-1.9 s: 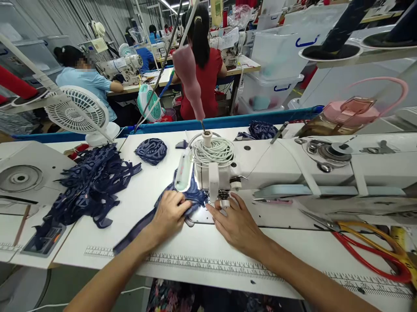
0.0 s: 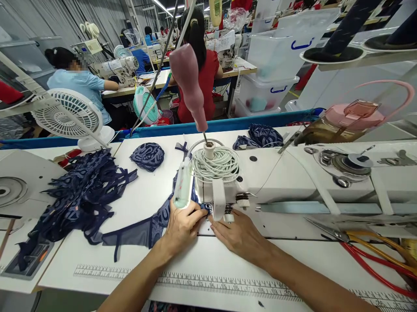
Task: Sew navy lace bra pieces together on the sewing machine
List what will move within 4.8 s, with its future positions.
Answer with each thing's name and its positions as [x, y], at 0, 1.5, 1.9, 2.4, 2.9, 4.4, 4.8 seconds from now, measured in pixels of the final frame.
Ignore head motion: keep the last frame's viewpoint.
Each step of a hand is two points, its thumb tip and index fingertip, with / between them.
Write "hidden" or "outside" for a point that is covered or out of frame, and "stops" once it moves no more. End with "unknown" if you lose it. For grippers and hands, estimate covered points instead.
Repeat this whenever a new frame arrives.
navy lace bra: [163, 217] [161, 219] [162, 219] [163, 217] [163, 218] [167, 190] [169, 218]
left hand: [199, 214]/[207, 212] [200, 209]/[206, 212] [201, 212]/[206, 215] [197, 212]/[207, 213] [194, 225]/[208, 218] [175, 202]/[177, 206] [166, 223]/[167, 229]
right hand: [214, 224]/[208, 216] [218, 223]/[206, 216] [218, 224]/[207, 215] [219, 224]/[207, 216] [219, 222]/[208, 213] [223, 218]/[220, 222] [186, 232]/[188, 230]

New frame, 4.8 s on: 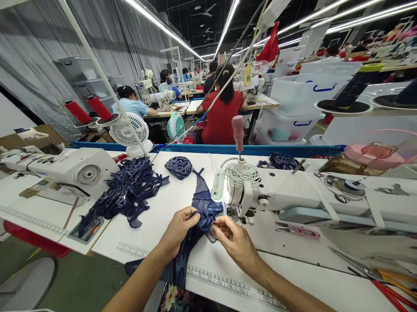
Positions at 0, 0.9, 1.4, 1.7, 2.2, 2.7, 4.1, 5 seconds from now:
navy lace bra: [202, 212] [206, 241] [216, 246] [219, 251] [216, 247] [217, 245] [216, 241] [169, 239]
left hand: [202, 214]/[200, 220] [208, 229]/[204, 235] [209, 234]/[210, 236] [210, 240]/[215, 245] [211, 232]/[213, 235] [213, 234]/[215, 239] [212, 229]/[212, 231] [162, 211]/[163, 213]
right hand: [215, 227]/[216, 227] [225, 235]/[221, 239] [225, 234]/[221, 237] [226, 235]/[223, 244] [226, 234]/[224, 241] [224, 239]/[219, 240] [236, 239]/[226, 242] [178, 209]/[174, 214]

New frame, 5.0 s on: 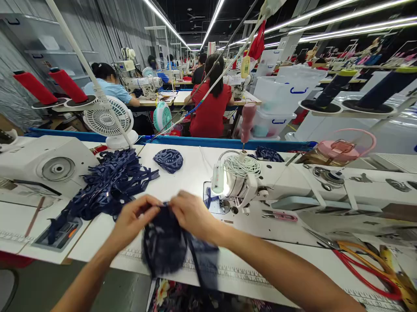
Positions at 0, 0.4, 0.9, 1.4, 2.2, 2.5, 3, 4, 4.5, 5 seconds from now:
navy lace bra: [167, 238] [176, 202] [185, 202] [186, 201] [194, 188] [193, 189] stops
left hand: [158, 209]/[159, 210] [196, 223]/[200, 227] [200, 218]/[211, 221] [209, 221]/[216, 219] [216, 210]/[218, 216] [215, 210]/[218, 215] [218, 214]/[224, 214] stops
right hand: [174, 205]/[170, 210] [199, 207]/[195, 210] [237, 220]/[225, 216] unknown

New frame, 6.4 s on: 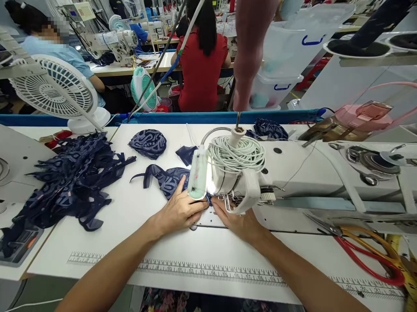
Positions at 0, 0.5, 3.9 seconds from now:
left hand: [200, 209]/[209, 208] [200, 208]/[208, 207] [201, 218]/[207, 217]

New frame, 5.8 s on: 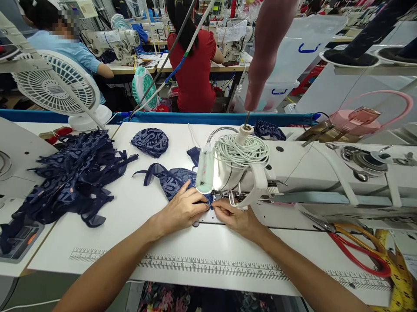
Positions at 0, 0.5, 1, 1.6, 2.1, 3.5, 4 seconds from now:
right hand: [221, 208]/[214, 208] [220, 210]/[213, 209] [223, 211]/[212, 207] [225, 205]/[220, 208] [233, 195]/[239, 205] [220, 208]/[214, 206] [224, 208]/[212, 207]

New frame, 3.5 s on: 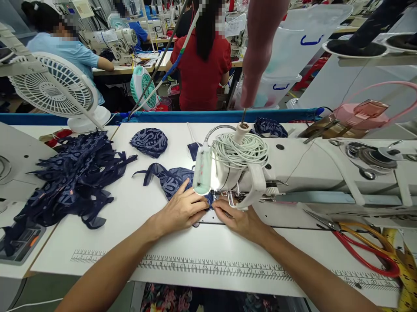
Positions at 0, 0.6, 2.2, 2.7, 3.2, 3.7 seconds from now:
navy lace bra: [176, 181] [176, 181] [174, 176] [172, 175] [171, 176] [154, 191]
left hand: [204, 210]/[209, 209] [204, 211]/[212, 209] [202, 200]/[213, 200] [203, 199]/[208, 199] [204, 202]/[208, 200] [187, 194]/[187, 200]
right hand: [220, 208]/[213, 206] [224, 208]/[212, 207] [235, 197]/[235, 199] [240, 206]/[232, 207] [243, 200]/[234, 204] [214, 212]/[211, 208]

